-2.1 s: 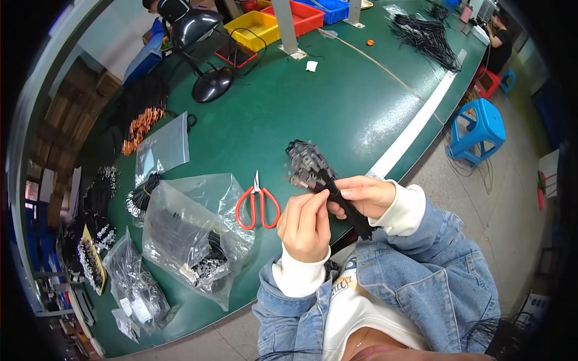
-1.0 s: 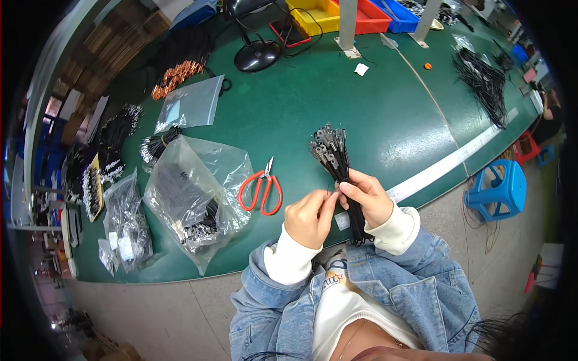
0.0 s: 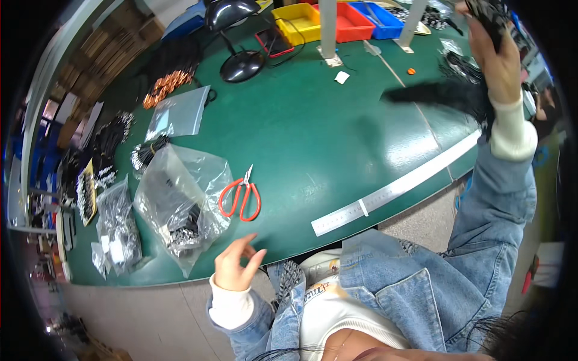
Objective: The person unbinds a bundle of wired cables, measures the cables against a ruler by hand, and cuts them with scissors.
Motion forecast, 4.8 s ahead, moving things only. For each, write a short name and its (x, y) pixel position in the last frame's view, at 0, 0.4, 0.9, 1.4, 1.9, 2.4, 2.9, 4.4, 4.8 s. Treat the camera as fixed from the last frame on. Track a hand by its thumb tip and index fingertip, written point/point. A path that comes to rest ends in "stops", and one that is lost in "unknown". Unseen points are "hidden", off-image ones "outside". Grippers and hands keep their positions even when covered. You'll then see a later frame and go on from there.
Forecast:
bundle of black cables with ring terminals: (470, 77) (424, 113) (396, 148) (393, 150) (389, 140) (388, 149) (397, 127) (371, 142) (371, 142)
left hand: (261, 253)/(253, 236) (294, 253)/(291, 235) (384, 192)/(374, 160) (375, 176)/(373, 174) (331, 153)/(334, 146) (375, 165)/(371, 123) (362, 151)/(361, 142) (334, 311)/(361, 277) outside/(328, 342)
right hand: (471, 19)/(459, 8) (388, 150)/(377, 132) (415, 145)/(409, 123) (366, 127)/(376, 105) (439, 84)/(423, 71) (425, 145)/(419, 147) (477, 118)/(456, 121) (444, 123)/(445, 111) (402, 151)/(395, 145)

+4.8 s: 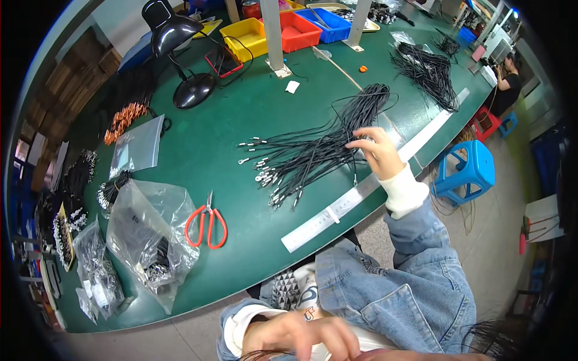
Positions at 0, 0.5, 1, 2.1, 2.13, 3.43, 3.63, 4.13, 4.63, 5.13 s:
pair of black cables with ring terminals: hidden (336, 143) (302, 162) (308, 208) (306, 210) (298, 242) stops
left hand: outside (284, 348)/(286, 328) (282, 281)/(280, 269) (289, 238)/(292, 228) (287, 237)/(290, 227) (281, 258)/(280, 249) (282, 257)/(281, 251) (285, 256)/(283, 247) (283, 260)/(283, 252) (287, 260)/(287, 251)
right hand: (360, 149)/(352, 145) (345, 151)/(337, 142) (316, 162)/(313, 156) (325, 213)/(309, 190) (327, 204)/(311, 175) (313, 238)/(313, 236) (315, 237)/(315, 235) stops

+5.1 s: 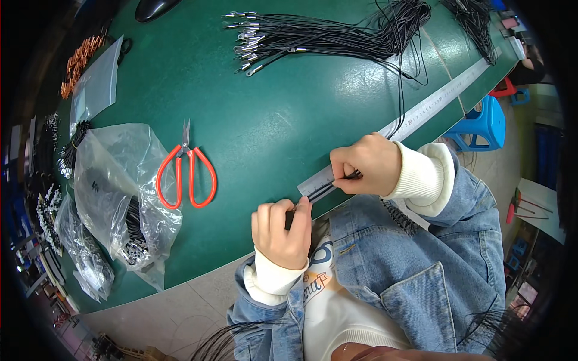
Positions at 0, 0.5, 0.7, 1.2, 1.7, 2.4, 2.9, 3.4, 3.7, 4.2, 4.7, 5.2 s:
pair of black cables with ring terminals: (321, 190) (321, 192) (321, 192) (328, 190) (331, 186) (331, 187) (330, 188) (333, 189) (336, 188) (334, 188) (334, 186) (324, 166)
left hand: (302, 209)/(304, 200) (304, 211)/(302, 200) (304, 209)/(302, 199) (302, 210)/(302, 202) (300, 210)/(299, 203) (302, 210)/(300, 204) (302, 210)/(301, 203) (302, 211)/(301, 203) (304, 210)/(301, 203) (301, 212)/(301, 203) (294, 209)/(293, 199) (191, 184)/(176, 167)
right hand: (340, 182)/(346, 176) (341, 183)/(348, 178) (341, 183)/(347, 178) (362, 173)/(367, 172) (377, 166)/(380, 166) (377, 165)/(380, 165) (377, 158)/(381, 162) (378, 161)/(381, 165) (383, 158)/(385, 163) (382, 159)/(383, 162) (381, 156)/(384, 159) (377, 158)/(380, 166)

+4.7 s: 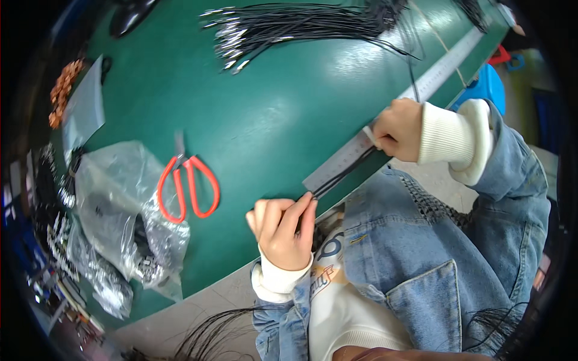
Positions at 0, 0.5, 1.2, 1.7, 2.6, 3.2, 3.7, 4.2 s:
bundle of black cables with ring terminals: (316, 23) (316, 23) (316, 23) (316, 23) (316, 23) (316, 23) (316, 23) (329, 17)
red-handled scissors: (185, 177) (180, 180) (366, 201) (369, 197) (362, 191) (291, 173) (244, 156) (218, 159)
pair of black cables with ring terminals: (340, 176) (326, 157) (301, 159) (305, 160) (297, 157) (189, 139) stops
left hand: (301, 205)/(299, 196) (192, 195)/(173, 181) (365, 213)/(358, 178) (368, 207)/(358, 178) (362, 192)/(359, 172) (300, 181)/(287, 158) (248, 163)/(239, 152) (220, 166)/(204, 159)
right hand: (384, 139)/(388, 142) (381, 144)/(385, 151) (382, 150)/(384, 158) (388, 153)/(388, 157) (373, 145)/(376, 153) (371, 125)/(374, 133) (393, 63)/(398, 68) (326, 38)/(326, 17)

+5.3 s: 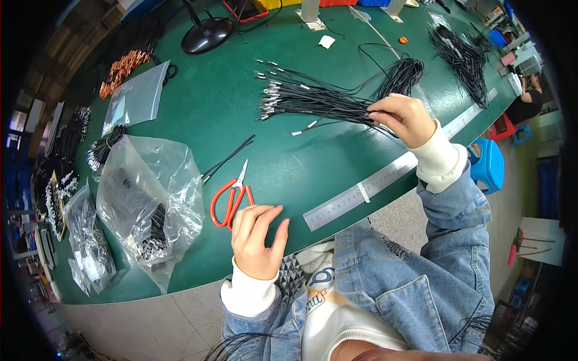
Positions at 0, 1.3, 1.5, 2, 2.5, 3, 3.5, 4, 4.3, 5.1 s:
pair of black cables with ring terminals: (339, 122) (337, 158) (323, 159) (316, 163) (323, 186) (318, 214) (323, 216) (324, 219) (316, 222) (323, 219)
left hand: (281, 223)/(278, 210) (319, 178)/(320, 172) (309, 177)/(315, 176) (302, 171)/(302, 170) (300, 218)/(289, 182) (307, 234)/(302, 208) (295, 238)/(297, 230) (301, 234)/(305, 226) stops
right hand: (374, 116)/(370, 110) (357, 153)/(353, 147) (340, 157)/(336, 149) (325, 162)/(327, 155) (344, 184)/(343, 178) (340, 212)/(330, 204) (338, 213)/(333, 207) (338, 217)/(337, 211) (333, 219)/(334, 215) (341, 217)/(348, 209)

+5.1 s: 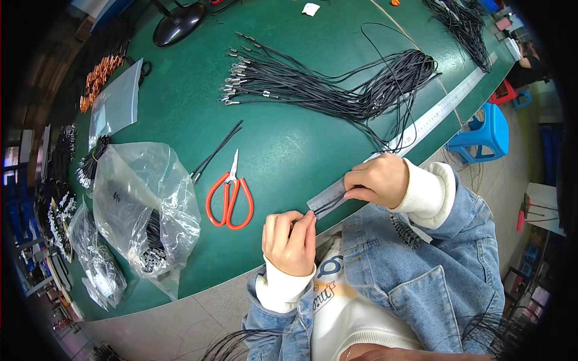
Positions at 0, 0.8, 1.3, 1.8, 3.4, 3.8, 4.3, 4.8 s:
red-handled scissors: (230, 190) (230, 190) (230, 190) (230, 190) (230, 190) (230, 190) (226, 215) (353, 218)
pair of black cables with ring terminals: (330, 204) (330, 204) (339, 199) (342, 198) (340, 200) (337, 201) (338, 183) (310, 175)
right hand: (349, 199)/(356, 190) (349, 193)/(358, 186) (376, 185)/(379, 179) (380, 179)/(385, 177) (378, 174)/(387, 175) (381, 173)/(384, 174) (379, 169)/(381, 171) (373, 165)/(374, 166)

